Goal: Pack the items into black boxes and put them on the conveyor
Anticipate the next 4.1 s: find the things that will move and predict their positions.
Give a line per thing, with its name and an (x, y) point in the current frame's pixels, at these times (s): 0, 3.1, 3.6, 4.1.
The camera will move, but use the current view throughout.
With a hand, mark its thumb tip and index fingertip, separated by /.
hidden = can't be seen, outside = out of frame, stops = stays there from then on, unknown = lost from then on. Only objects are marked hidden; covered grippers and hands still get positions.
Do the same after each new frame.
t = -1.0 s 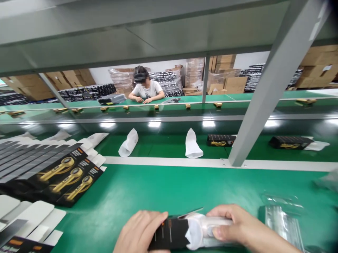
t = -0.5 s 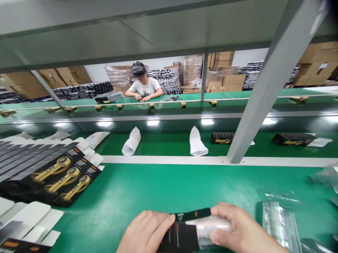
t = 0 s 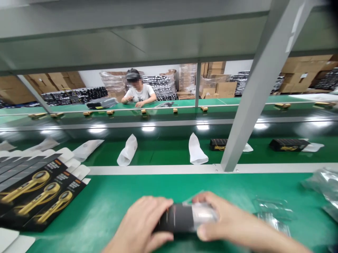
black product box: (174, 219) (192, 151) stops
black product box: hidden (134, 204) (152, 220) (176, 243)
item in white sleeve: (203, 216) (209, 150) stops
item in white sleeve: (197, 150) hidden (214, 251) (206, 237)
clear plastic tray: (272, 221) hidden outside (210, 239)
left hand: (167, 232)/(170, 200) (123, 219)/(129, 197) unknown

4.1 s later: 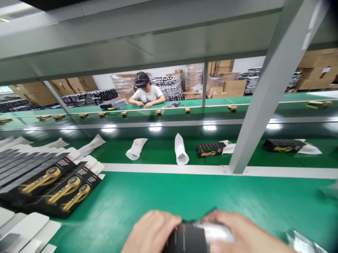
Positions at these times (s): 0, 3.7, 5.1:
black product box: (186, 238) (214, 154) (214, 154)
item in white sleeve: (217, 234) (227, 148) (227, 148)
item in white sleeve: (181, 150) (186, 224) hidden
left hand: outside/(181, 222) (179, 209)/(180, 197) outside
right hand: (213, 243)/(204, 225) (215, 230)/(212, 239) unknown

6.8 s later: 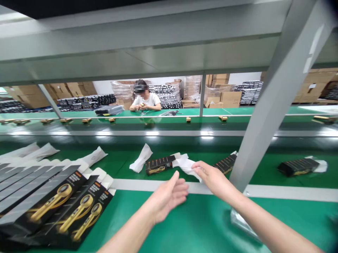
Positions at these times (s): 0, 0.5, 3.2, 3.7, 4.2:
item in white sleeve: (189, 167) (151, 247) hidden hidden outside
left hand: (176, 171)/(183, 177) (155, 212)/(158, 208) outside/(138, 246) unknown
right hand: (194, 171)/(192, 172) outside outside/(207, 236) outside outside

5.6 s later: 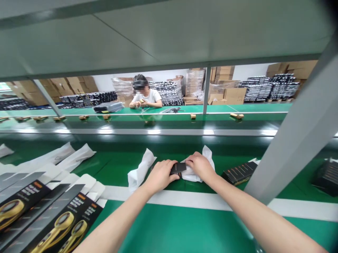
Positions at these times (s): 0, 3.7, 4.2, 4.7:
black product box: (175, 169) (249, 212) stops
black product box: hidden (112, 246) outside outside
item in white sleeve: (191, 173) (309, 190) stops
item in white sleeve: (208, 156) outside outside outside
left hand: (180, 175)/(178, 164) outside/(106, 234) unknown
right hand: (186, 163)/(188, 161) outside/(211, 239) outside outside

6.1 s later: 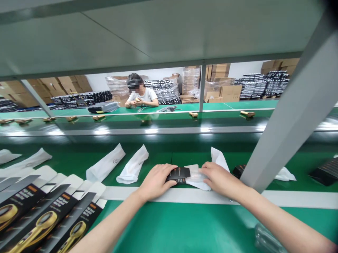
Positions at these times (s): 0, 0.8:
black product box: (177, 175) (195, 172)
item in white sleeve: (198, 176) (211, 176)
left hand: (176, 181)/(178, 168) (190, 179)/(200, 172)
right hand: (204, 179)/(198, 175) (211, 160)/(211, 151)

